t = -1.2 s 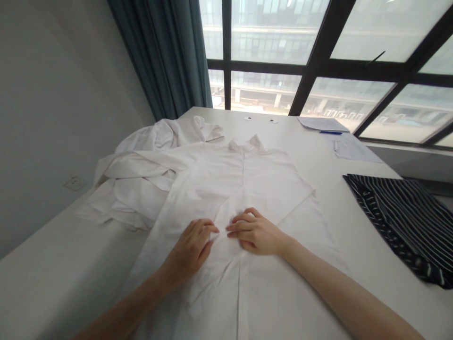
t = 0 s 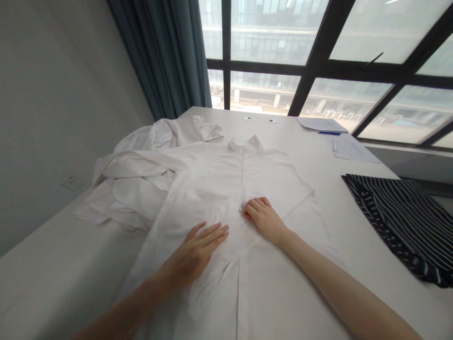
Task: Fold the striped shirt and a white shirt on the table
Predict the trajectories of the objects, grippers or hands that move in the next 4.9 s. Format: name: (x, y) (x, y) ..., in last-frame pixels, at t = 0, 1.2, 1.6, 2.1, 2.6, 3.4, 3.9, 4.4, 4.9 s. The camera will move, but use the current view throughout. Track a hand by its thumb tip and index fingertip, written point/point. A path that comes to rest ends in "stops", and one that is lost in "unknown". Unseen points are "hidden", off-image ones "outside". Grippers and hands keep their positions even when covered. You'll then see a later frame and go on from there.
left hand: (202, 247)/(230, 236) (209, 250)/(234, 242) (212, 249)/(234, 241) (204, 241)/(225, 231) (207, 241)/(226, 227) (213, 247)/(229, 235) (212, 241)/(225, 230) (213, 254)/(229, 235) (215, 261)/(229, 237)
right hand: (243, 213)/(244, 216) (242, 216)/(242, 218) (241, 224)/(236, 223) (245, 224)/(239, 229) (252, 212)/(246, 215) (245, 222)/(239, 223) (247, 219)/(237, 218) (248, 220)/(241, 221) (253, 213)/(240, 209)

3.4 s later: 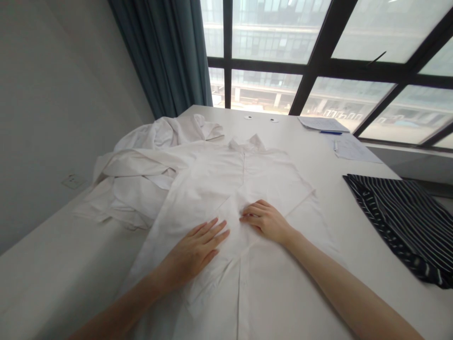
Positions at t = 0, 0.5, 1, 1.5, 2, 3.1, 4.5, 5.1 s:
white long-sleeved collared shirt: (241, 231) (241, 231) (241, 232) (241, 232) (241, 233) (241, 233) (244, 224) (244, 223)
left hand: (213, 246)/(230, 234) (213, 240)/(226, 229) (214, 253)/(229, 235) (216, 260)/(230, 236) (215, 265)/(231, 243) (215, 267)/(232, 247) (244, 163)/(244, 156) (241, 159)/(241, 150)
right hand: (246, 221)/(239, 222) (248, 219)/(238, 217) (249, 219)/(242, 221) (254, 212)/(241, 209) (260, 200)/(255, 187) (268, 173)/(270, 164) (272, 160)/(269, 153) (265, 149)/(268, 139)

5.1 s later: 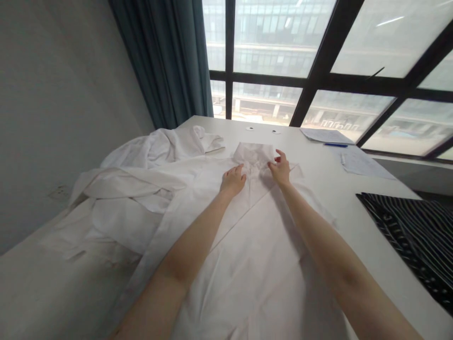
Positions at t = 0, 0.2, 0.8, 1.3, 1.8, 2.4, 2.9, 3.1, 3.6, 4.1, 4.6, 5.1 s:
left hand: (244, 175)/(243, 164) (241, 170)/(235, 154) (241, 163)/(239, 166) (237, 157)/(238, 165) (237, 169)/(235, 157) (244, 171)/(249, 165) (251, 179)/(249, 170) (248, 176)/(250, 171) (249, 178)/(246, 169) (243, 176)/(245, 168) (253, 181)/(251, 172) (238, 175)/(240, 168)
right hand: (270, 164)/(273, 153) (269, 168)/(269, 167) (274, 163)/(273, 168) (280, 161)/(277, 167) (281, 163)/(278, 167) (270, 175)/(266, 167) (263, 178)/(256, 170) (263, 178)/(259, 169) (263, 178)/(268, 169) (269, 176)/(273, 167) (259, 179)/(259, 169) (280, 176)/(277, 169)

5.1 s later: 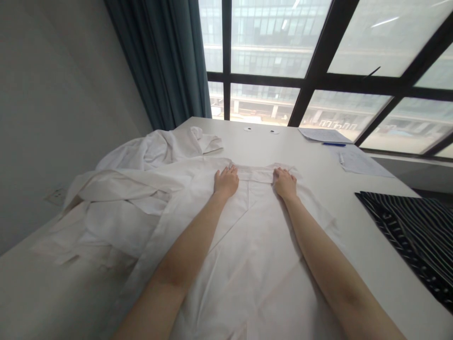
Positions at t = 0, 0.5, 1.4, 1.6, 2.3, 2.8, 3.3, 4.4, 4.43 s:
white long-sleeved collared shirt: (247, 251) (247, 251) (246, 255) (245, 256) (243, 263) (243, 290) (245, 283) (246, 288) (246, 289)
left hand: (236, 176)/(238, 168) (227, 174)/(230, 166) (254, 183)/(257, 178) (244, 175)/(249, 172) (115, 179)/(108, 171) (205, 202)/(212, 199) (187, 218)/(194, 193) stops
right hand: (279, 176)/(275, 169) (273, 175)/(268, 170) (272, 179)/(261, 171) (275, 182)/(263, 173) (312, 236)/(298, 226) (292, 251)/(276, 236) (268, 241)/(257, 224) (272, 237)/(270, 244) (286, 235)/(286, 243)

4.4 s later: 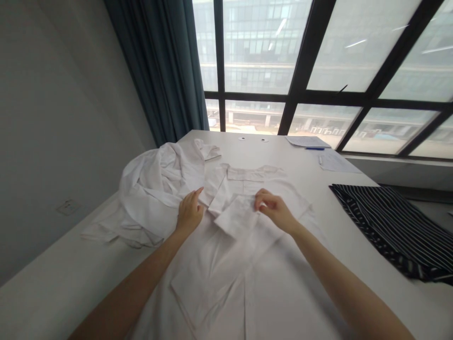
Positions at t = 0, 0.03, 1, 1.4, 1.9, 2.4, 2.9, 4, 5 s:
white long-sleeved collared shirt: (243, 248) (243, 248) (243, 247) (243, 248) (243, 248) (243, 248) (243, 246) (243, 237) (242, 236)
left hand: (199, 205)/(204, 189) (199, 205)/(203, 189) (209, 202)/(214, 202) (202, 204)/(207, 207) (212, 211)/(219, 211) (205, 207)/(213, 210) (197, 206)/(207, 198) (212, 176)/(209, 177) (210, 171)/(208, 163)
right hand: (258, 209)/(257, 213) (267, 206)/(267, 211) (320, 214)/(323, 225) (297, 217)/(299, 227) (296, 235)/(293, 232) (294, 233)/(291, 234) (298, 248)/(308, 247) (284, 235)/(279, 233) (281, 234)/(279, 234)

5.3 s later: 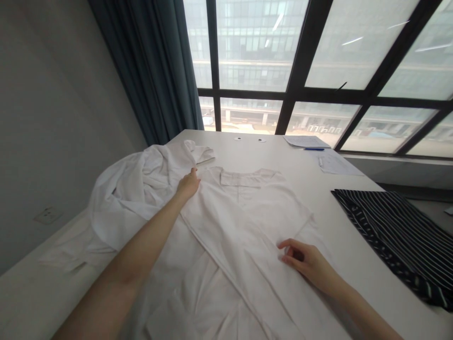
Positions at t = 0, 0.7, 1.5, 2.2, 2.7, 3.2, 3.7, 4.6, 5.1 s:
white long-sleeved collared shirt: (237, 256) (237, 259) (238, 268) (237, 276) stops
left hand: (199, 179)/(196, 171) (203, 196)/(205, 192) (189, 234)/(208, 219) (197, 247)/(217, 236) (186, 240)/(214, 231) (236, 270)/(248, 249) (249, 275)/(258, 261) (240, 266)/(256, 264) (229, 234)/(235, 219)
right hand: (281, 256)/(279, 253) (283, 258)/(278, 254) (315, 311)/(316, 310) outside/(284, 338) outside (297, 275)/(289, 261) (292, 288)/(287, 283) (278, 298)/(275, 303) (279, 297)/(257, 278)

